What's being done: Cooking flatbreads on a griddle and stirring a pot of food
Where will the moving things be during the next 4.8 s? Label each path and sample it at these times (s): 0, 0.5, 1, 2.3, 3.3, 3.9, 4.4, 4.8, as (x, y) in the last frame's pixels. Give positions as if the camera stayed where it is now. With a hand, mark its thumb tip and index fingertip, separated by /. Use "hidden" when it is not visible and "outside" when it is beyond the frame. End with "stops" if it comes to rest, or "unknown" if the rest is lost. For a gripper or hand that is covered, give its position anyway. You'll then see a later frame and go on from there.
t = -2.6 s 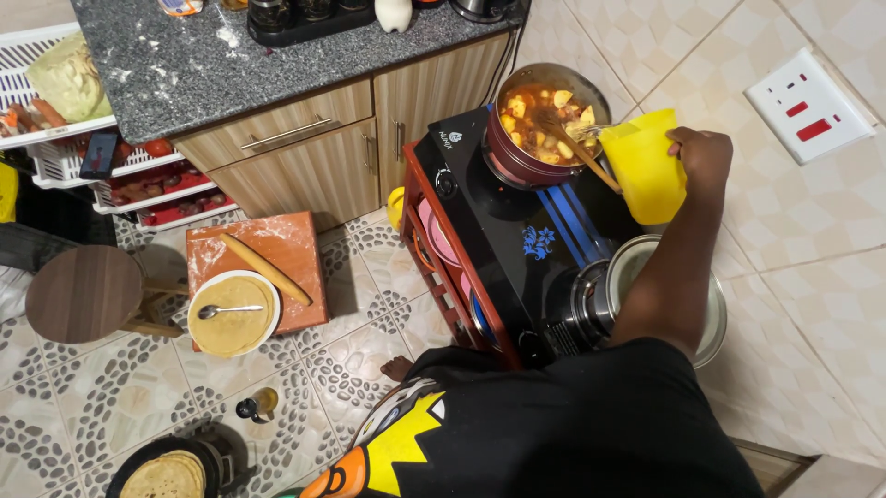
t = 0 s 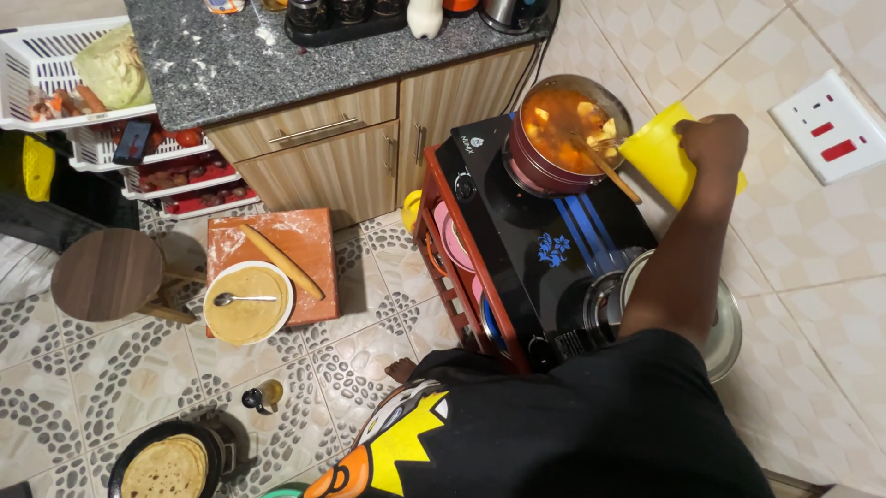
yellow plastic jug: (670, 156) (644, 87) outside outside hidden hidden hidden hidden
wooden cooking spoon: (604, 166) (604, 166) hidden hidden (590, 164) (599, 141) (571, 172) (576, 151)
right hand: (677, 127)/(691, 135) (684, 82)/(679, 92) (40, 335)/(35, 334) outside (608, 206)/(612, 177) (641, 153)/(624, 144) (601, 181)/(583, 178) (592, 164)/(585, 163)

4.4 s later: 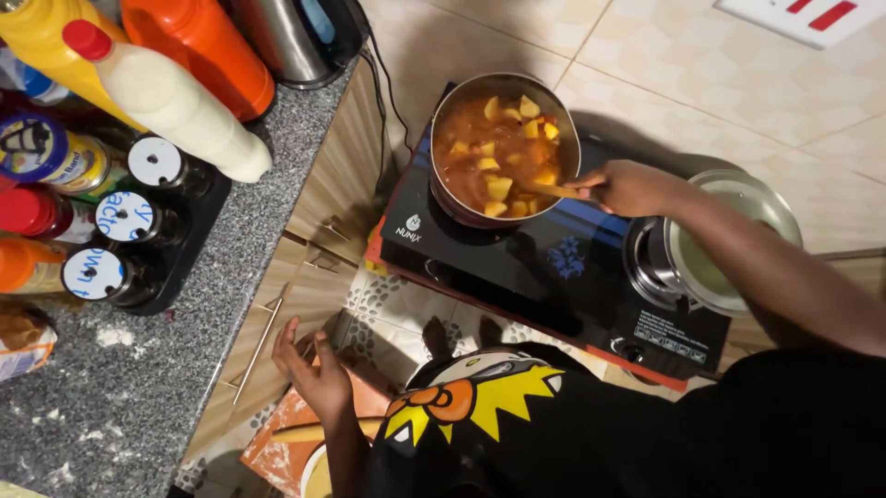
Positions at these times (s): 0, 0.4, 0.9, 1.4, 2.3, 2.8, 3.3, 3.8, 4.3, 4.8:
wooden cooking spoon: (550, 190) (528, 154) (522, 103) (572, 145) (502, 167) (551, 144) (516, 190) (531, 144) (524, 115) (508, 155)
left hand: (315, 338)/(295, 323) (343, 345)/(321, 330) (348, 347)/(322, 333) (415, 274)/(377, 248) (473, 229)/(420, 205) (486, 239)/(432, 211) (478, 239)/(422, 214) (475, 236)/(420, 211) (460, 247)/(408, 222) (467, 247)/(413, 224)
right hand: (602, 195)/(572, 195) (564, 168)/(550, 165) (571, 93)/(545, 96) (620, 128)/(624, 139) (529, 179)/(533, 179) (578, 140)/(594, 135) (552, 187)/(557, 176) (544, 152)/(551, 145) (557, 114)/(550, 109) (537, 153)/(534, 141)

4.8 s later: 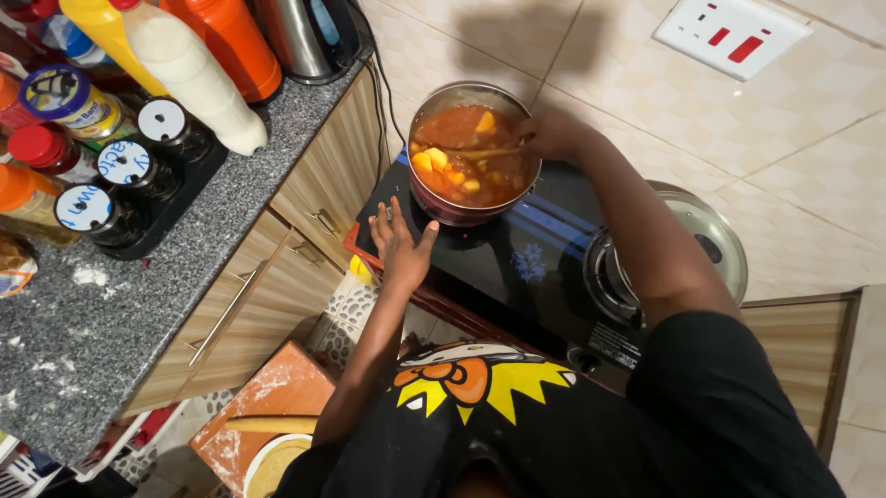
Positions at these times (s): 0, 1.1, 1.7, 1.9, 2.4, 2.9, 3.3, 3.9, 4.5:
wooden cooking spoon: (487, 152) (497, 134) (517, 163) (517, 181) (487, 128) (508, 109) (530, 168) (482, 152) (522, 172)
left hand: (439, 225)/(394, 201) (425, 229)/(382, 207) (416, 231)/(372, 209) (409, 234)/(366, 213) (403, 239)/(362, 219) (383, 253)/(343, 236) (360, 265)/(316, 252) (362, 267)/(319, 257) (185, 275)/(118, 290)
right hand: (514, 154)/(513, 144) (528, 147)/(521, 138) (548, 170)/(536, 168) (554, 193)/(547, 183) (514, 146)/(515, 126) (554, 101)/(545, 99) (557, 160)/(562, 154) (510, 158)/(519, 160) (568, 182)/(556, 179)

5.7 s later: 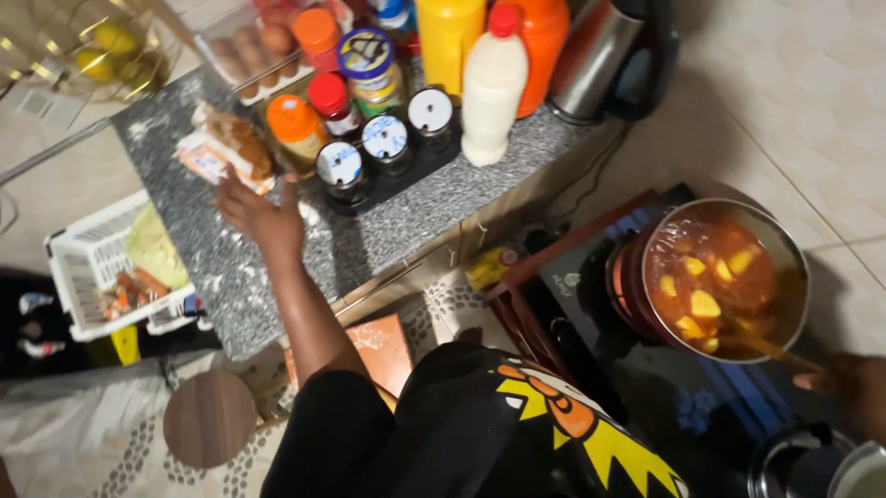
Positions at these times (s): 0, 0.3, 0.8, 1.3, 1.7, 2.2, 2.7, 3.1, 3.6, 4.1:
wooden cooking spoon: (768, 349) (731, 332) (810, 277) (827, 280) (813, 363) (725, 348) (767, 438) hidden hidden hidden
left hand: (289, 176)/(229, 168) (303, 231)/(260, 229) (292, 262)/(257, 262) (319, 280)/(293, 274) (354, 233)/(342, 219) (526, 197)/(529, 172) (731, 448)/(751, 410) outside outside outside
right hand: (796, 379)/(816, 379) (762, 361)/(765, 349) (872, 329)/outside outside (852, 401)/(875, 421) (703, 372)/(732, 370) outside outside outside outside

